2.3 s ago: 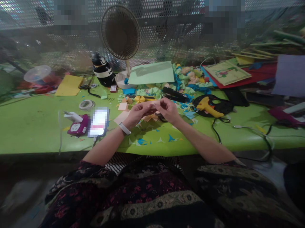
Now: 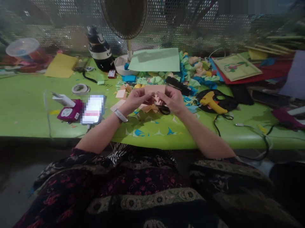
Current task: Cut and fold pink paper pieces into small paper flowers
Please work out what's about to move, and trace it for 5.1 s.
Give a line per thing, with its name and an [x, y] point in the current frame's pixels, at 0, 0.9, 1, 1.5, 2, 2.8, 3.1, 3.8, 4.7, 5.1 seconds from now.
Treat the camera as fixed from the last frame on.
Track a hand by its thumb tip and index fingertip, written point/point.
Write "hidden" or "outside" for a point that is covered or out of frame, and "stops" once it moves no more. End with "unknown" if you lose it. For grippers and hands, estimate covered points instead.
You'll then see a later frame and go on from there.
pink paper piece: [155, 90] [152, 89] [153, 89] [152, 91] [157, 83] [153, 86] [153, 91] [155, 90] [157, 91] [157, 93]
left hand: [155, 92]/[153, 96] [155, 95]/[152, 93] [154, 94]/[152, 93] [156, 96]/[152, 99] [156, 93]/[156, 91] [151, 85]/[149, 90] [151, 89]/[147, 95] [154, 93]/[152, 93] [155, 94]/[156, 96] [156, 94]/[155, 96]
right hand: [155, 92]/[159, 96] [155, 92]/[161, 97] [156, 92]/[160, 97] [154, 93]/[160, 98] [159, 86]/[161, 93] [154, 93]/[156, 99] [155, 97]/[156, 89] [155, 92]/[156, 94] [155, 92]/[158, 97] [159, 88]/[163, 92]

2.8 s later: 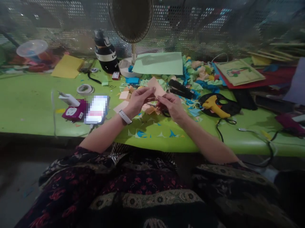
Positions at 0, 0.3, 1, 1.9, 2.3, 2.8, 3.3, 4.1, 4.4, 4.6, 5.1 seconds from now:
pink paper piece: [156, 88] [156, 93] [158, 92] [160, 93] [160, 95] [159, 95] [159, 96] [160, 93] stops
left hand: [154, 87]/[153, 92] [155, 91]/[151, 97] [157, 95]/[155, 95] [159, 96]/[159, 98] [159, 96]/[158, 98] [159, 98]/[157, 100] [162, 100]/[158, 103] [162, 96]/[155, 102] [161, 94]/[156, 100] [160, 94]/[156, 100] [160, 97]/[156, 101]
right hand: [158, 96]/[159, 101] [158, 99]/[159, 92] [158, 95]/[160, 96] [158, 95]/[161, 99] [162, 91]/[167, 95] [160, 94]/[164, 100] [158, 96]/[165, 104] [160, 95]/[164, 102] [158, 97]/[164, 104] [158, 96]/[163, 104] [158, 95]/[162, 101]

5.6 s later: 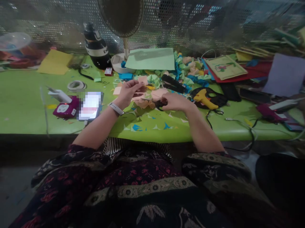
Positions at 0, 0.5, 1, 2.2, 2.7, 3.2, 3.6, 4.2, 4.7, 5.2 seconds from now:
black-handled scissors: [160, 104] [162, 99] [164, 90] [157, 96] stops
right hand: [163, 109]/[163, 105] [167, 105]/[168, 103] [161, 91]/[168, 91] [149, 99]/[156, 97] [149, 99]/[156, 98] [150, 99]/[157, 98] [150, 99]/[157, 98] [150, 99]/[158, 99] stops

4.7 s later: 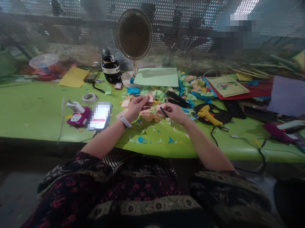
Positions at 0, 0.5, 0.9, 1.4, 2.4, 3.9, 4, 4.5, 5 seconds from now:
black-handled scissors: [162, 110] [163, 110] [163, 110] [163, 111] [170, 104] hidden hidden hidden hidden
left hand: [151, 96]/[149, 101] [151, 96]/[149, 100] [151, 96]/[150, 101] [150, 95]/[149, 100] [147, 96]/[147, 96] [146, 98]/[147, 97] [145, 97]/[146, 97] [145, 97]/[146, 96] [155, 104]/[154, 102]
right hand: [156, 112]/[164, 113] [156, 112]/[164, 112] [156, 111]/[163, 113] [155, 111]/[162, 112] [164, 108]/[173, 109] [160, 105]/[156, 104] [159, 106]/[154, 103] [156, 99]/[155, 101] [154, 103]/[157, 104]

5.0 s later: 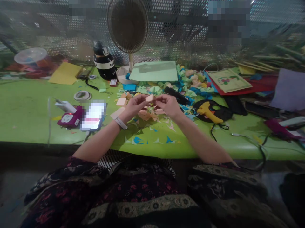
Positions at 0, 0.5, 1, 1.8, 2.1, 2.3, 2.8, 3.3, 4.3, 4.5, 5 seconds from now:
pink paper piece: [150, 98] [148, 99] [149, 102] [140, 92] [141, 94] [143, 98] [136, 89] [132, 85] [134, 85] [137, 86] [140, 88]
pink paper petal cutout: hidden hidden hidden [142, 106] [142, 106] [142, 106] [142, 106] [140, 107] [138, 105] [138, 105] [148, 98]
left hand: [152, 102]/[150, 99] [148, 98]/[146, 102] [148, 100]/[147, 101] [139, 91]/[136, 94] [142, 92]/[139, 95] [144, 95]/[140, 98] [139, 88]/[135, 92] [130, 84]/[125, 80] [133, 84]/[128, 81] [136, 86]/[131, 81] [139, 89]/[136, 93]
right hand: [151, 101]/[154, 101] [148, 107]/[153, 107] [152, 101]/[156, 103] [157, 116]/[159, 118] [161, 107]/[160, 108] [168, 102]/[168, 102] [163, 101]/[163, 101] [145, 109]/[143, 102] [144, 108]/[146, 109] [144, 110]/[147, 111] [152, 98]/[149, 100]

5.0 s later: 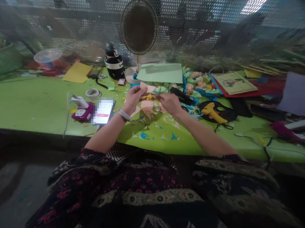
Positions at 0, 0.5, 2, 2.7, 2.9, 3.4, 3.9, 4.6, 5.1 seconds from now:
pink paper piece: [148, 87] [150, 105] [159, 104] [159, 104] [159, 103] [160, 103] [160, 103] [160, 104] [157, 100]
pink paper petal cutout: [155, 96] [168, 99] hidden hidden hidden hidden hidden hidden hidden
left hand: [147, 88]/[145, 91] [159, 109]/[149, 114] [163, 107]/[162, 109] [164, 107]/[160, 110] [164, 107]/[162, 108] [163, 105]/[161, 107] [161, 104]/[160, 107] [162, 105]/[158, 109] [159, 100]/[155, 105]
right hand: [158, 98]/[156, 99] [167, 100]/[166, 103] [161, 105]/[165, 105] [160, 105]/[165, 106] [162, 103]/[167, 103] [163, 102]/[166, 105] [161, 104]/[165, 107] [163, 102]/[165, 107] [164, 105]/[165, 106]

